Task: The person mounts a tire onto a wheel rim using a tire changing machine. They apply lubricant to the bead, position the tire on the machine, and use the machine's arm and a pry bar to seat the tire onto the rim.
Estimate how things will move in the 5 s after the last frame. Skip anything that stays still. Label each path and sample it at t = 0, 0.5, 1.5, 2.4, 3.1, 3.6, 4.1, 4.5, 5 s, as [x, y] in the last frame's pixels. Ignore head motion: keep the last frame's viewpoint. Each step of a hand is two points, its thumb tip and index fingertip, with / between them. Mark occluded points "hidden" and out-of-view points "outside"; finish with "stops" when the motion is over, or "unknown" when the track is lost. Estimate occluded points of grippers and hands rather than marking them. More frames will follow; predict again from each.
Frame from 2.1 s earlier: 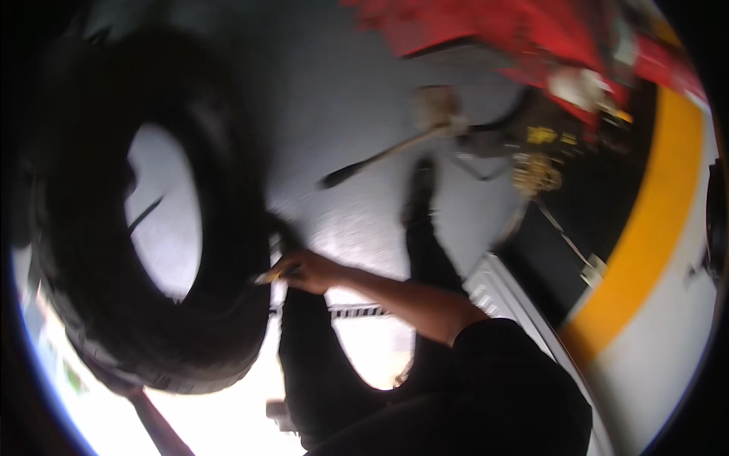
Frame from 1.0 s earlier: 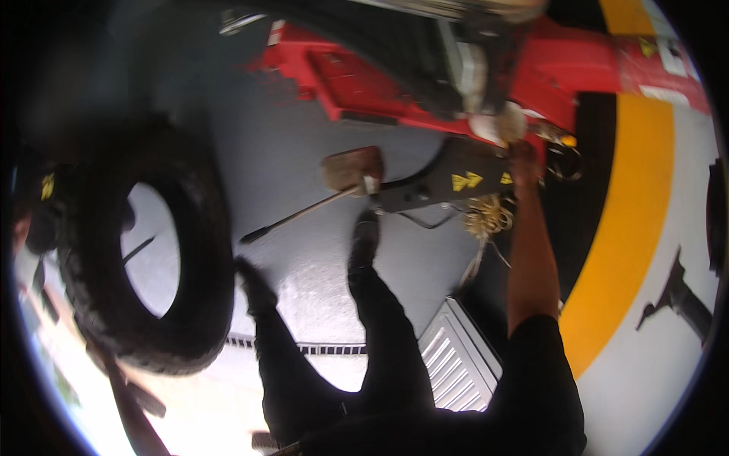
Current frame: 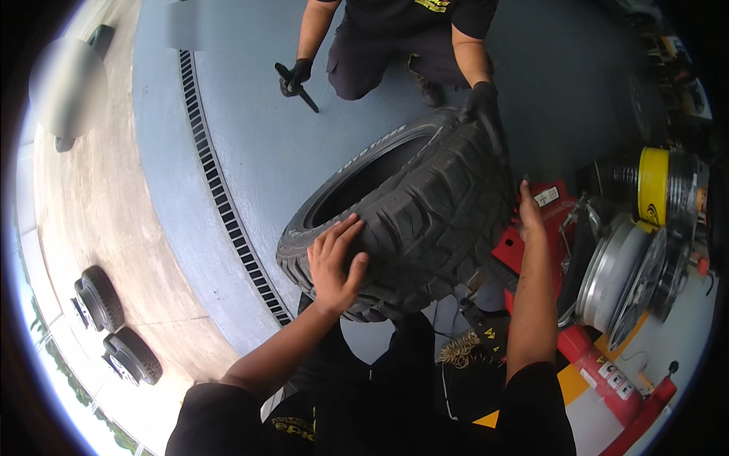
black Toyo tire with white lettering: [393, 217] [392, 230] [401, 248] [438, 347] [627, 343] [613, 318] [612, 348] [610, 337] [610, 346]
left hand: [366, 254]/[357, 221] [283, 252]/[295, 259] [287, 251]/[299, 255] [286, 278]/[301, 277] [689, 219]/[656, 188] [702, 229]/[689, 173] [549, 412]/[573, 393] [606, 397]/[625, 401] [521, 402]/[544, 387]
right hand: [525, 178]/[518, 188] [510, 183]/[502, 185] [483, 169]/[475, 178] [577, 392]/[570, 371] [625, 403]/[627, 389] [625, 381]/[616, 375] [608, 382]/[607, 377] [614, 388]/[609, 379] outside

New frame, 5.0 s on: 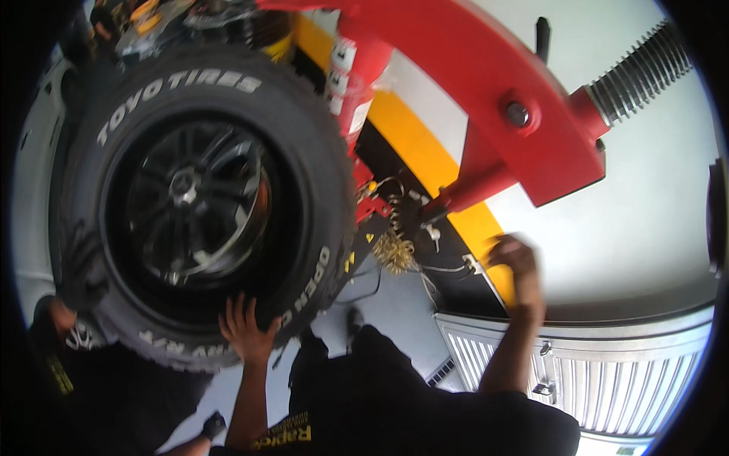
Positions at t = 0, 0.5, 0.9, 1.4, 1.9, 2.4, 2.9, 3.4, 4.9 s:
black Toyo tire with white lettering: [205, 207] [201, 220] [210, 224] [196, 238] [214, 219] stops
red tire changer swing arm: [518, 120] [508, 113] [441, 143] [239, 206] [229, 146] [152, 163] [148, 148] [155, 152] [225, 79]
left hand: [278, 320]/[250, 301] [272, 317]/[254, 302] [282, 312]/[264, 296] [265, 312]/[251, 298] [94, 142]/[90, 57] [42, 128]/[63, 109] [49, 101]/[71, 79] unknown
right hand: [503, 252]/[489, 231] [604, 134]/[560, 101] [599, 160]/[541, 122] [119, 282]/[252, 65] [155, 203]/[291, 39] [130, 150]/[136, 29] [141, 91]/[138, 33] [136, 83]/[135, 34] [351, 210]/[342, 217]

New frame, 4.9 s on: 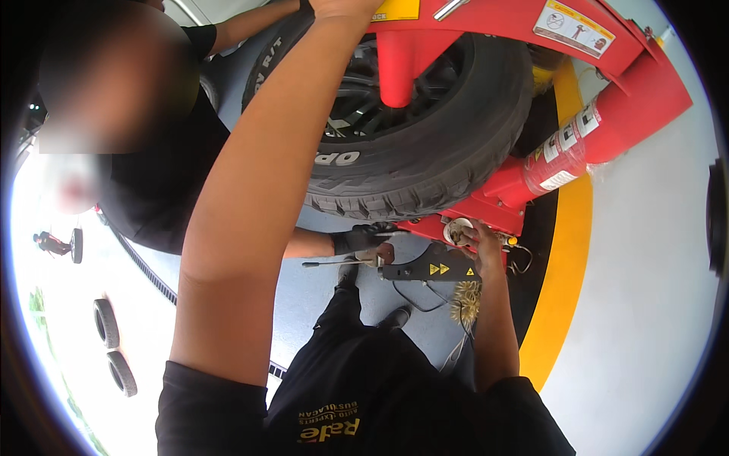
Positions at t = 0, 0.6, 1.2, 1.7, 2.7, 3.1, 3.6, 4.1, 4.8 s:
red tire changer swing arm: [461, 23] [436, 14] [428, 8] [437, 6] outside outside outside outside outside
left hand: outside outside outside outside outside outside outside [298, 294]/[307, 283] [279, 353]/[289, 356]
right hand: [481, 217]/[471, 218] [480, 203]/[462, 203] [485, 166]/[465, 172] [478, 175]/[465, 181] [458, 190]/[456, 190] [466, 193]/[467, 192] [480, 192]/[484, 188] [468, 220]/[466, 216] [418, 242]/[418, 238]

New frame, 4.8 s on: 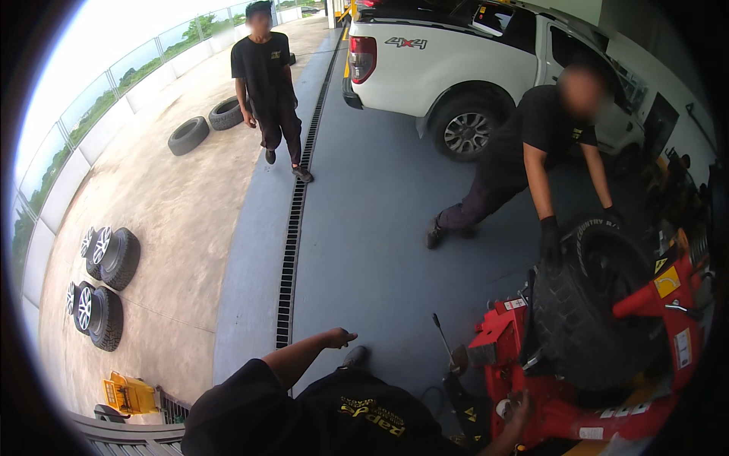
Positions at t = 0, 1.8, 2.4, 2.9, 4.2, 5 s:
left hand: [356, 335]/[347, 342] [354, 319]/[345, 324] [361, 229]/[386, 239] [375, 279]/[394, 297] [487, 218]/[489, 223] [511, 258]/[513, 267]
right hand: [528, 391]/[523, 389] [504, 362]/[500, 362] [475, 339]/[470, 342] [467, 354]/[465, 357] [568, 303]/[567, 304] [605, 348]/[608, 376]

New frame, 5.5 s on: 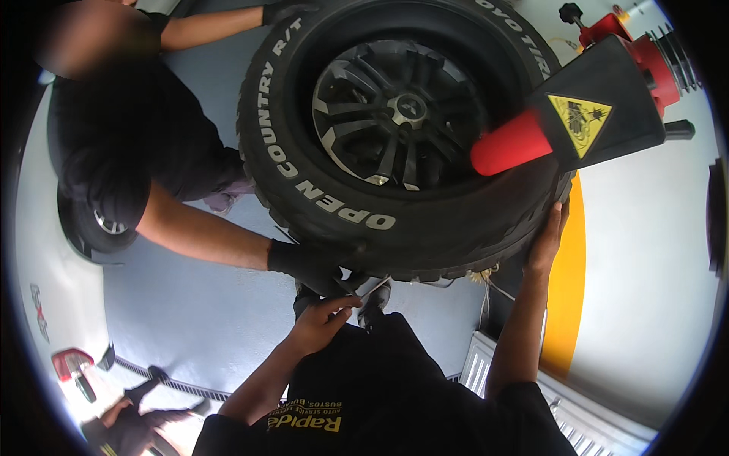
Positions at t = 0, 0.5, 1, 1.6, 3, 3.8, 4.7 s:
black Toyo tire with white lettering: [401, 131] [407, 125] [406, 129] [412, 142] [406, 147] [402, 151] [399, 151]
left hand: [349, 311]/[357, 303] [408, 291]/[414, 263] [414, 305]/[402, 279] [397, 288]/[348, 276] [286, 207]/[252, 204] [376, 227]/[350, 208] [383, 215]/[373, 200]
right hand: [558, 204]/[561, 194] [557, 194]/[563, 185] [525, 221]/[545, 210] [495, 271]/[513, 246] [516, 247]/[531, 225] [530, 213]/[530, 203] [473, 224]/[478, 210]

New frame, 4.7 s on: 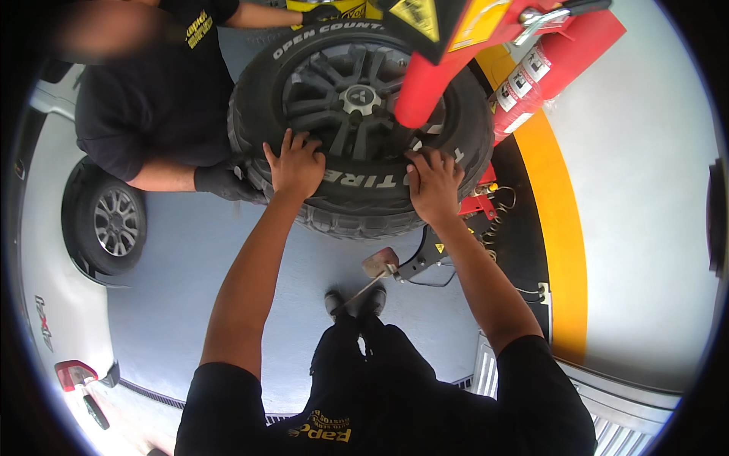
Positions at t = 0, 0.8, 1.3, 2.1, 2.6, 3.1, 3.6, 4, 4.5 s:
black Toyo tire with white lettering: [360, 123] [349, 136] [374, 146] [355, 169] [360, 159] [373, 126] [340, 116] [323, 113] [318, 97]
yellow-handled lubricant brush: hidden hidden [455, 205] [448, 207] [452, 215] [511, 208] [369, 150] [394, 156] [301, 119]
left hand: [316, 151]/[313, 140] [310, 165]/[308, 154] [285, 166]/[288, 153] [268, 165]/[270, 151] [269, 172]/[271, 157] [279, 169]/[278, 152] [292, 173]/[292, 158] [293, 186]/[294, 172] [262, 187]/[267, 178]
right hand: [407, 169]/[415, 157] [391, 180]/[393, 171] [448, 233]/[454, 230] [450, 205]/[452, 205] [463, 212]/[463, 211] [527, 210]/[520, 210] [396, 140]/[392, 143] [393, 139]/[407, 141] [309, 103]/[314, 113]

